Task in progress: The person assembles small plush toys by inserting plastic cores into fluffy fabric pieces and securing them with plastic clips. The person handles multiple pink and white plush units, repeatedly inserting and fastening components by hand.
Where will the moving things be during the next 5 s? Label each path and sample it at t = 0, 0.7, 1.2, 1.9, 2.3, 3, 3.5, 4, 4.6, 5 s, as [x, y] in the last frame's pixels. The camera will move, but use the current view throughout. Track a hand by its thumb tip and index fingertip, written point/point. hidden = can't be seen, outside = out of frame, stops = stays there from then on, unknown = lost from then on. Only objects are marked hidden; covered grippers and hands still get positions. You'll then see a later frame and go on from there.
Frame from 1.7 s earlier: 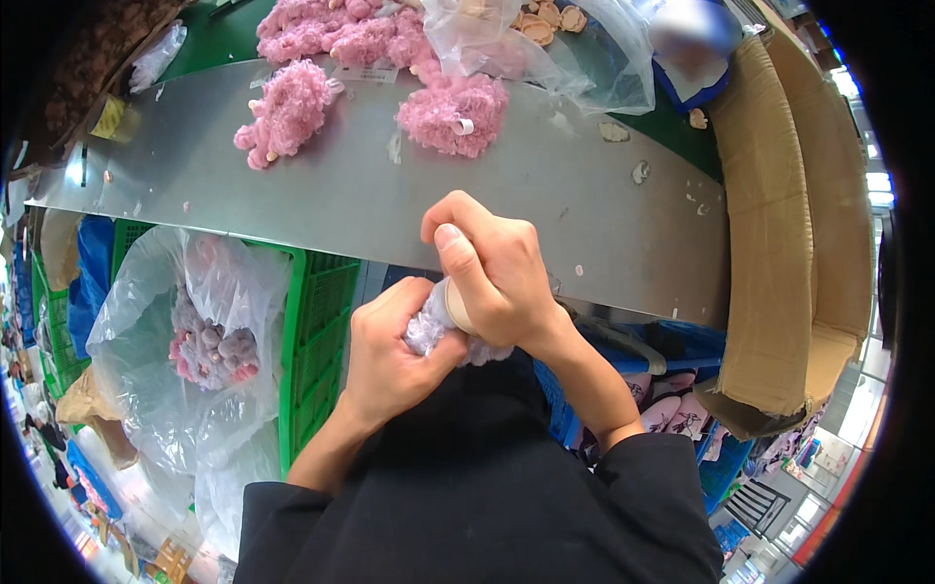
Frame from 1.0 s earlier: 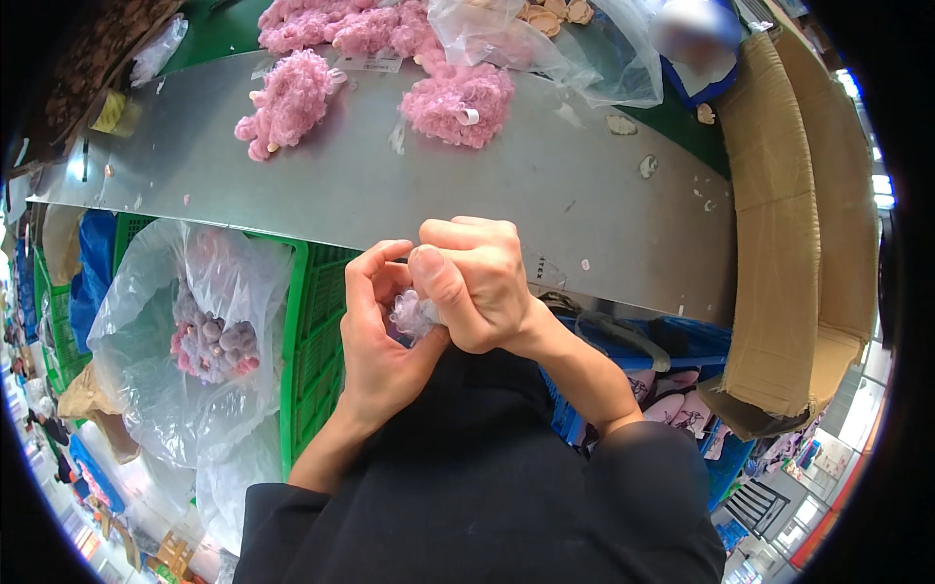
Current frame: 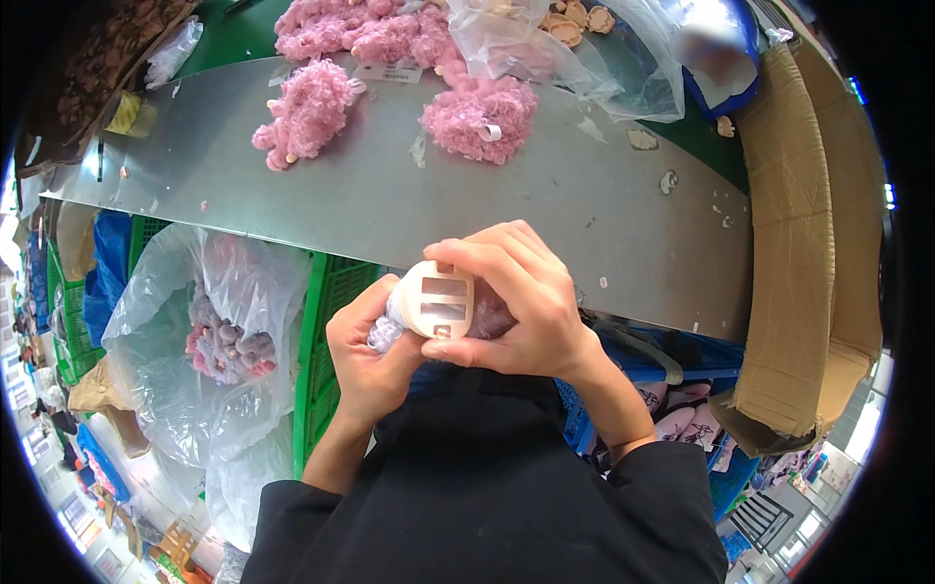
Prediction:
lavender fluffy plush toy: [397, 318] [406, 340] [399, 361] [448, 362] [434, 390] [433, 387] [395, 352] [383, 266] [412, 266] [426, 271]
round beige slotted plastic clip: [437, 301] [454, 333] [451, 349] [441, 327] [424, 368] [420, 360] [398, 324] [422, 284] [452, 281] [441, 287]
left hand: [431, 317]/[423, 307] [446, 347]/[433, 320] [453, 365]/[440, 339] [460, 368]/[459, 268] [364, 324]/[413, 348] [346, 283]/[406, 341] [312, 297]/[384, 281] [407, 314]/[398, 241] [421, 287]/[405, 267] [409, 280]/[393, 256]
right hand: [429, 339]/[441, 249] [440, 390]/[459, 291] [452, 376]/[458, 339] [450, 376]/[446, 320] [432, 386]/[437, 344] [423, 362]/[440, 326] [409, 334]/[419, 274] [426, 313]/[432, 249] [440, 293]/[476, 279] [444, 296]/[451, 228]

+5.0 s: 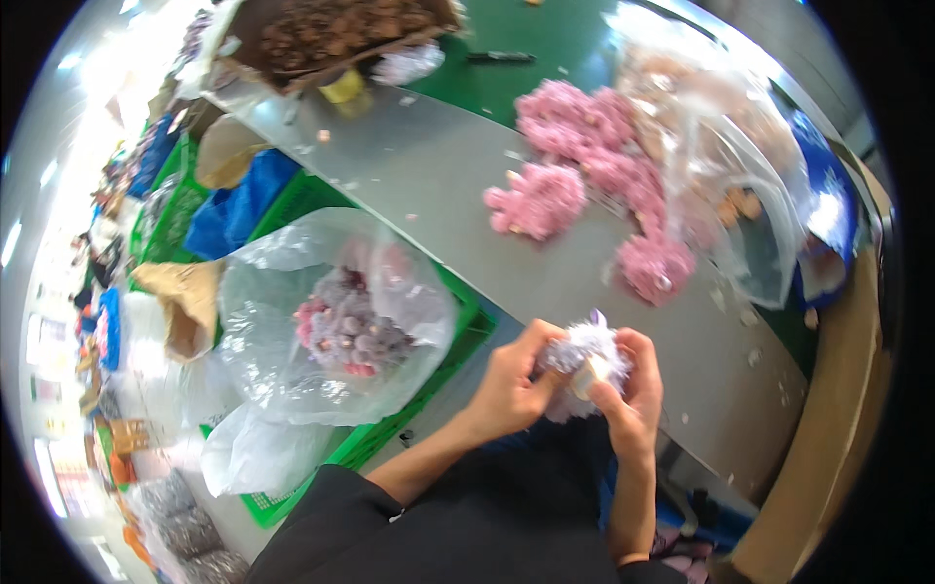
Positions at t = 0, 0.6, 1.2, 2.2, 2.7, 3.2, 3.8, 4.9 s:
lavender fluffy plush toy: [584, 362] [577, 354] [557, 362] [562, 359] [547, 346] [554, 339] [548, 328] [555, 339]
left hand: [566, 363]/[564, 341] [558, 354]/[547, 323] [551, 350]/[545, 314] [550, 366]/[550, 317] [524, 336]/[527, 302] [551, 365]/[543, 326] [525, 327]/[534, 318] [548, 358]/[537, 313]
right hand: [595, 384]/[612, 339] [585, 376]/[598, 345] [568, 371]/[573, 343] [567, 359]/[573, 331] [562, 386]/[535, 363] [575, 366]/[587, 336] [598, 358]/[599, 352] [582, 371]/[597, 372]

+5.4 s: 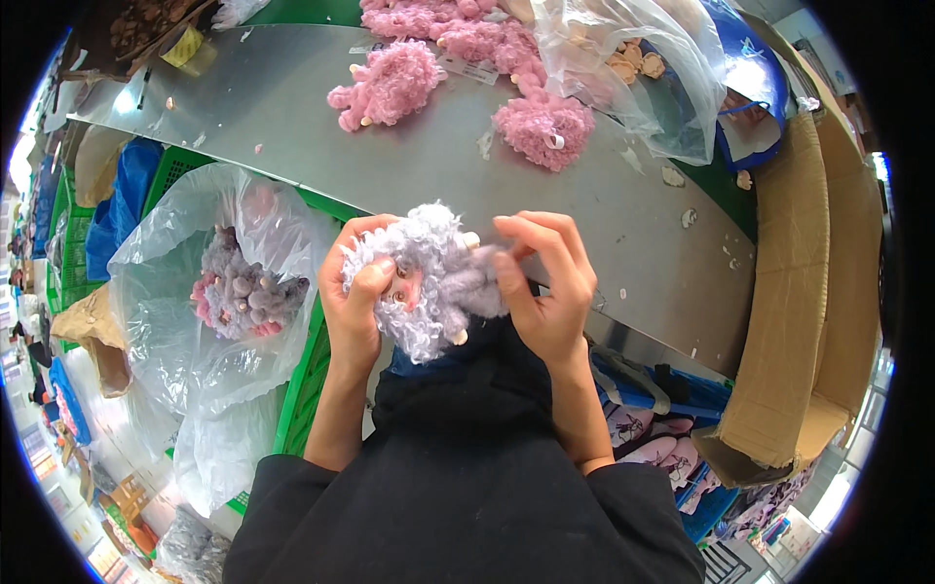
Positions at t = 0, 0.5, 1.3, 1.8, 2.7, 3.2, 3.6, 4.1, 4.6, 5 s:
lavender fluffy plush toy: [427, 280] [429, 295] [205, 298] hidden hidden hidden hidden hidden hidden hidden
pink fluffy plush toy: outside outside outside outside outside [581, 260] [550, 272] [550, 319] [550, 285] [552, 304]
left hand: [381, 264]/[397, 228] [395, 269]/[413, 239] [207, 317]/[192, 309] [323, 127]/[334, 120] outside [583, 280]/[579, 230] [551, 248]/[552, 245] [545, 327]/[546, 301] [563, 311]/[560, 286] [548, 301]/[553, 268]
right hand: [497, 254]/[503, 233] [480, 269]/[488, 268] [533, 226]/[514, 252] [619, 248]/[612, 248] [636, 263]/[642, 251] [601, 244]/[590, 231] [597, 237]/[567, 272] [609, 222]/[579, 274] [604, 239]/[573, 281] [607, 237]/[580, 286]

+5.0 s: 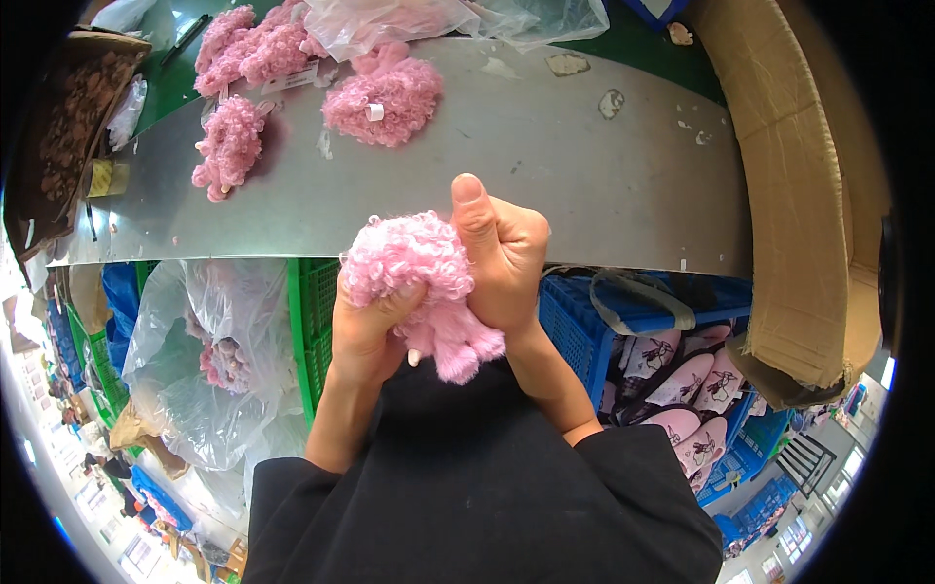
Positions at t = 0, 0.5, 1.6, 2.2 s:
left hand: [408, 290]/[414, 247] [381, 269]/[400, 239] [371, 289]/[394, 249] [345, 289]/[384, 245]
right hand: [461, 184]/[469, 248] [442, 188]/[460, 254] [421, 190]/[430, 248] [417, 190]/[433, 251]

